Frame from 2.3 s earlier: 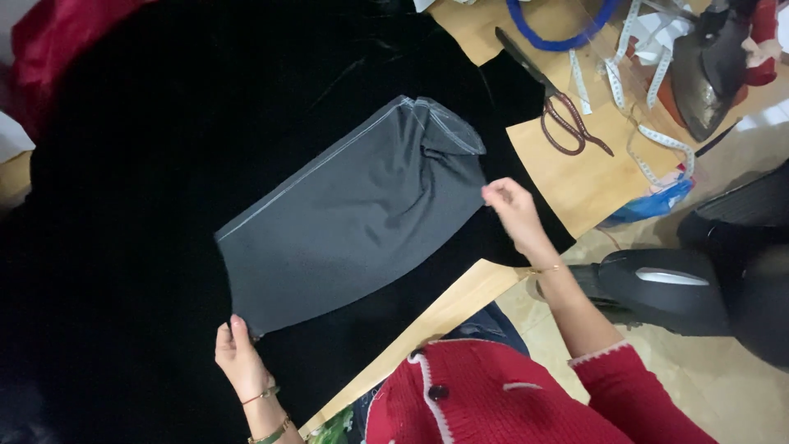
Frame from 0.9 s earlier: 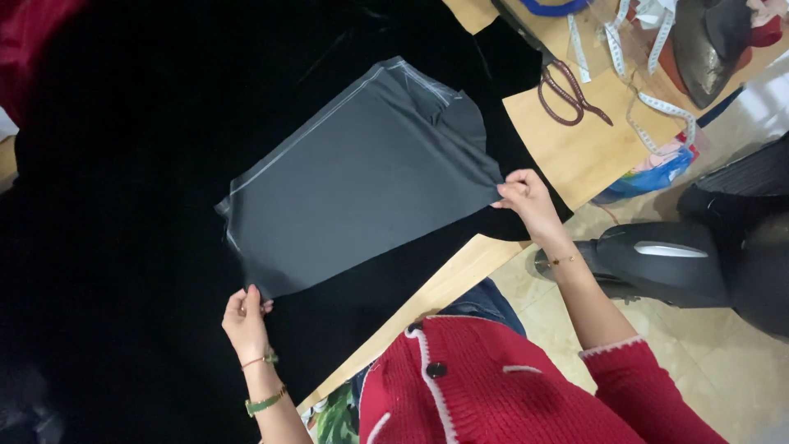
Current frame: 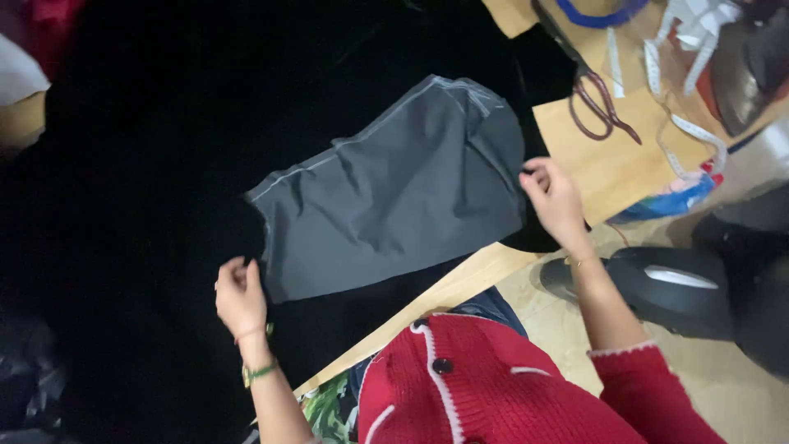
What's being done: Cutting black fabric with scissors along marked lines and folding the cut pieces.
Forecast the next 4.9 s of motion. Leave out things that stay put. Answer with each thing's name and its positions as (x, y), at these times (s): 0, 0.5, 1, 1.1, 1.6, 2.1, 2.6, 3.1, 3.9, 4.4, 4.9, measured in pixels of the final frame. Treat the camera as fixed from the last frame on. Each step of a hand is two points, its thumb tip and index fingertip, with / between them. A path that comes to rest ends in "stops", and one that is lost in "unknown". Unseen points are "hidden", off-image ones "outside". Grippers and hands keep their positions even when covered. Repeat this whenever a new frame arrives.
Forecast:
dark gray chalk-marked fabric piece: (392, 203) (383, 199) (362, 175) (365, 169) (370, 170) (368, 172) (367, 175) (367, 177) (369, 173) (370, 176) (370, 181)
left hand: (254, 264)/(243, 261) (256, 196)/(246, 204) (185, 203)/(180, 205) (190, 194)/(186, 198) (231, 231)/(198, 226) (253, 264)/(249, 271) (241, 277)/(234, 281) (343, 236)/(336, 227) (506, 198)/(497, 193) (491, 203)/(486, 208) (452, 224)/(449, 216)
right hand: (523, 176)/(526, 166) (442, 83)/(451, 73) (472, 39)/(475, 34) (450, 38)/(454, 31) (517, 88)/(522, 83) (505, 151)/(515, 158) (517, 164)/(528, 150) (501, 98)/(505, 87) (511, 67)/(512, 66) (526, 129)/(529, 112) (536, 133)/(544, 123)

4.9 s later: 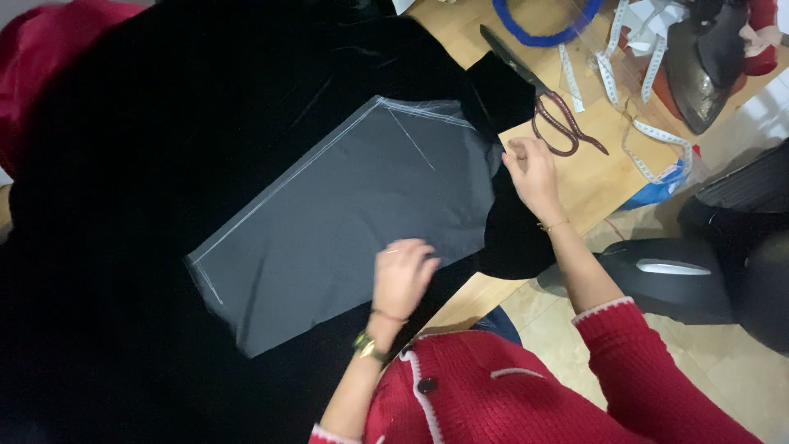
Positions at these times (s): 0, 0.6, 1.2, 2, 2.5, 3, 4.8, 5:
dark gray chalk-marked fabric piece: (348, 222) (354, 218) (363, 211) (359, 212) (357, 195) (374, 215) hidden (406, 289)
left hand: (434, 258)/(430, 250) (245, 339)/(223, 344) (226, 334)/(229, 339) (221, 329)/(190, 323) (232, 338)/(230, 345) (331, 308)/(324, 297) unknown
right hand: (503, 155)/(510, 143) (525, 166)/(528, 160) (479, 202)/(486, 181) (466, 186)/(471, 162) (395, 217)/(384, 194) (357, 316)/(315, 295) unknown

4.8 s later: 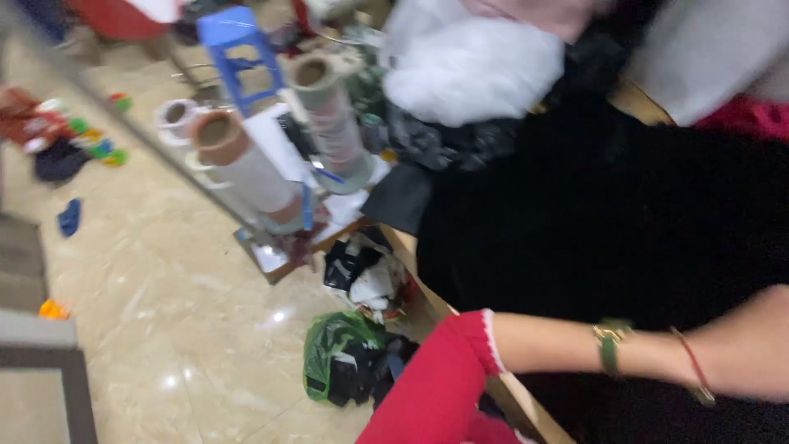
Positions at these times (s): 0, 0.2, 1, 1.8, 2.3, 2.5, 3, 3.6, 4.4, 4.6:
dark gray chalk-marked fabric piece: hidden outside (638, 414) (647, 422) (662, 430) (662, 433) (665, 439) outside stops

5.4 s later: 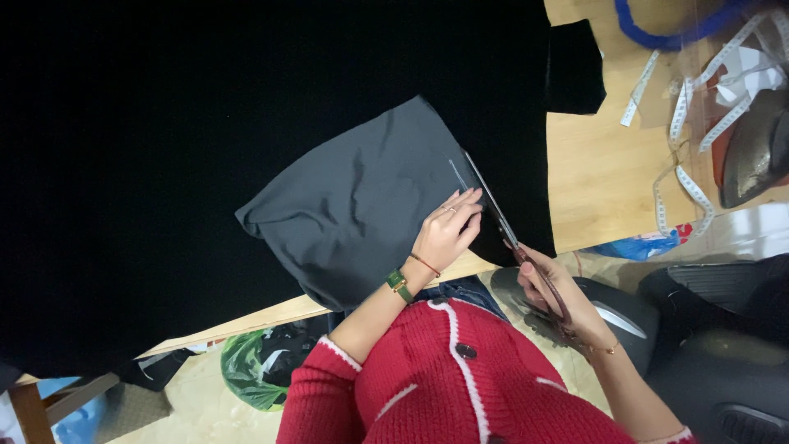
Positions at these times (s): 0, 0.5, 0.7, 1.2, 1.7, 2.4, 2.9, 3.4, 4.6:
large scissors with reddish-brown handles: (513, 243) (507, 230) (505, 227) (507, 228) (542, 202) (635, 142) (626, 150) stops
left hand: (481, 214)/(482, 209) (481, 214)/(483, 209) (481, 214)/(484, 209) (482, 213)/(483, 209) (490, 220)/(486, 209) (487, 262)/(490, 251) (425, 270)/(430, 261) (413, 279)/(420, 272) (270, 239)/(220, 225)
right hand: (523, 259)/(510, 241) (516, 249)/(503, 229) (511, 244)/(500, 224) (516, 241)/(502, 225) (547, 221)/(527, 213) (618, 172)/(649, 149) (555, 160)/(557, 150) (465, 155)/(468, 155) (454, 183)/(464, 179)

